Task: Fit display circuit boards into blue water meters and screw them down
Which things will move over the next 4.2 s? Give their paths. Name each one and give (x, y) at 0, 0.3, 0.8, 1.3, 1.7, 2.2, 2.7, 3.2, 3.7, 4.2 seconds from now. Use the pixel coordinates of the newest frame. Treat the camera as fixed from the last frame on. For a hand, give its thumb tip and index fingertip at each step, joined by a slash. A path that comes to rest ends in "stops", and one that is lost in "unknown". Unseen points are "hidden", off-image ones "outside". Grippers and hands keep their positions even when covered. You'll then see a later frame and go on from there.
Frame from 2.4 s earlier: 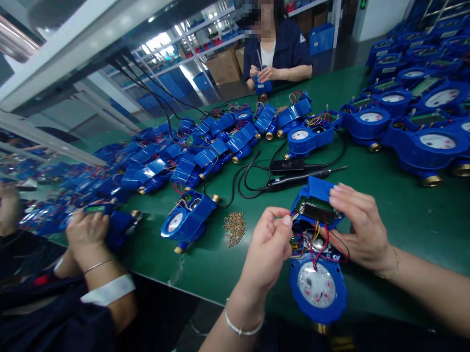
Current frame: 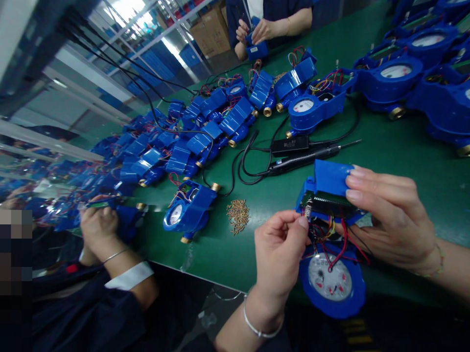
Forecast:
left hand: (306, 218)/(305, 223) (306, 216)/(307, 224) (304, 218)/(308, 227) (304, 222)/(312, 226) (301, 222)/(309, 227) (310, 219)/(309, 228) (307, 223)/(308, 232) (310, 225)/(312, 229) (312, 225)/(309, 216) (314, 225)/(306, 227)
right hand: (350, 211)/(347, 197) (347, 211)/(349, 194) (347, 210)/(341, 201) (343, 214)/(340, 201) (348, 216)/(341, 199) (347, 214)/(341, 199) (351, 214)/(344, 199) (347, 214)/(346, 194) (336, 218)/(346, 185) (337, 219)/(345, 187)

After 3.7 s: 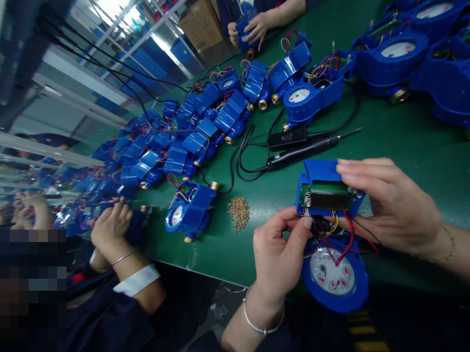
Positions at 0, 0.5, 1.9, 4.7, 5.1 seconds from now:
blue display module with green LCD circuit board: (328, 190) (327, 193) (321, 209) hidden hidden
left hand: (311, 221)/(307, 212) (313, 222)/(305, 223) (305, 226)/(288, 187) unknown
right hand: (335, 213)/(344, 179) (336, 214)/(343, 182) (328, 225)/(321, 184) unknown

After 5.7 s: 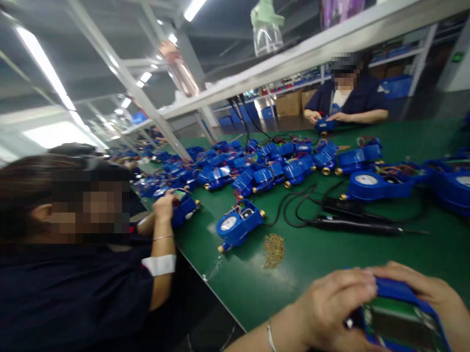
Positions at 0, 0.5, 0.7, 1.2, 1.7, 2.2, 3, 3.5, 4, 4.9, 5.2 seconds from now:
blue display module with green LCD circuit board: (397, 321) (403, 304) (398, 302) (402, 299) (376, 288) (361, 284) (349, 247) (351, 249) (357, 256) (366, 257) (367, 256)
left hand: outside/(387, 292) outside/(381, 274) outside/(380, 273) (407, 344)/(384, 262) (376, 317)/(364, 261) (369, 318)/(348, 266) (354, 278)/(348, 244) (361, 286)/(350, 243) (365, 287)/(357, 250) (372, 289)/(358, 243) (371, 287)/(358, 239)
right hand: (380, 295)/(370, 281) (382, 286)/(375, 269) (382, 287)/(372, 269) (386, 277)/(375, 264) (453, 292)/(438, 260) (406, 349)/(394, 329) (383, 295)/(375, 297) (392, 295)/(375, 290) (385, 286)/(378, 280) (385, 288)/(380, 274) (388, 287)/(381, 274)

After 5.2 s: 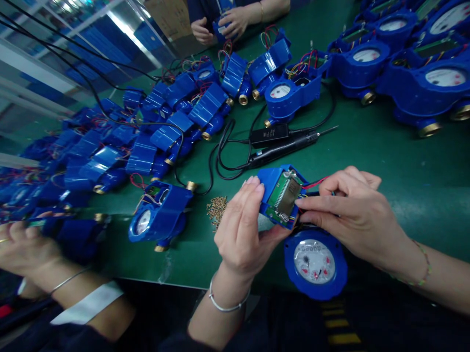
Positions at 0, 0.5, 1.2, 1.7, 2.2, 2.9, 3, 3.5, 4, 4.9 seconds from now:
blue display module with green LCD circuit board: (281, 197) (282, 194) (285, 204) (290, 206) (285, 210) (282, 211) (280, 211) (274, 214) (278, 209) (282, 210)
left hand: (293, 220)/(263, 188) (294, 217)/(266, 184) (299, 221)/(270, 191) (309, 225)/(279, 194) (300, 224)/(272, 194) (297, 224)/(267, 196) (297, 224)/(264, 196) (290, 227)/(259, 208) (293, 228)/(271, 206) (290, 230)/(273, 202)
right hand: (303, 215)/(296, 206) (301, 209)/(297, 207) (307, 206)/(300, 215) (320, 211)/(311, 209) (308, 214)/(305, 220) (307, 215)/(305, 218) (306, 221)/(309, 218) (312, 216)/(313, 217) (316, 208)/(313, 214) (315, 213)/(309, 222)

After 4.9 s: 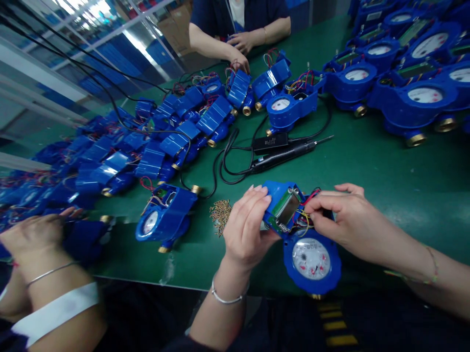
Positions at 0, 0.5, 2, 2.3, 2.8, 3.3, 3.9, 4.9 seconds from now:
blue display module with green LCD circuit board: (281, 207) (278, 210) (281, 207) (285, 209) (286, 210) (285, 210) (281, 215) (286, 219)
left hand: (288, 227)/(273, 200) (291, 223)/(265, 196) (291, 222)/(267, 199) (295, 222)/(270, 198) (295, 224)/(275, 197) (299, 225)/(275, 195) (299, 228)/(265, 199) (302, 233)/(271, 203)
right hand: (311, 213)/(306, 220) (311, 207)/(310, 210) (297, 223)/(297, 218) (300, 222)/(297, 219) (303, 220)/(301, 223) (303, 214)/(300, 222) (304, 217)/(313, 207) (308, 224)/(306, 187)

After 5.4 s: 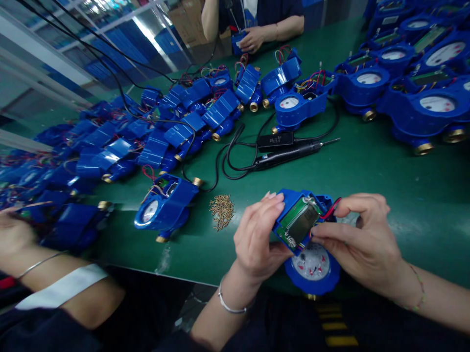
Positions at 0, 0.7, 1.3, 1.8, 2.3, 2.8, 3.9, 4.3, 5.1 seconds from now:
blue display module with green LCD circuit board: (297, 221) (291, 219) (287, 218) (288, 216) (291, 218) (294, 218) (293, 220) (290, 219) (287, 222)
left hand: (307, 239)/(288, 208) (298, 233)/(275, 206) (296, 236)/(271, 207) (298, 237)/(272, 206) (300, 236)/(276, 205) (303, 235)/(283, 204) (312, 240)/(279, 202) (309, 237)/(275, 202) (306, 241)/(272, 206)
right hand: (320, 230)/(315, 230) (322, 232)/(324, 228) (319, 224)/(321, 224) (316, 231)/(311, 228) (310, 232)/(308, 225) (307, 230)/(309, 235) (317, 226)/(330, 232) (312, 228)/(309, 227) (312, 234)/(316, 230)

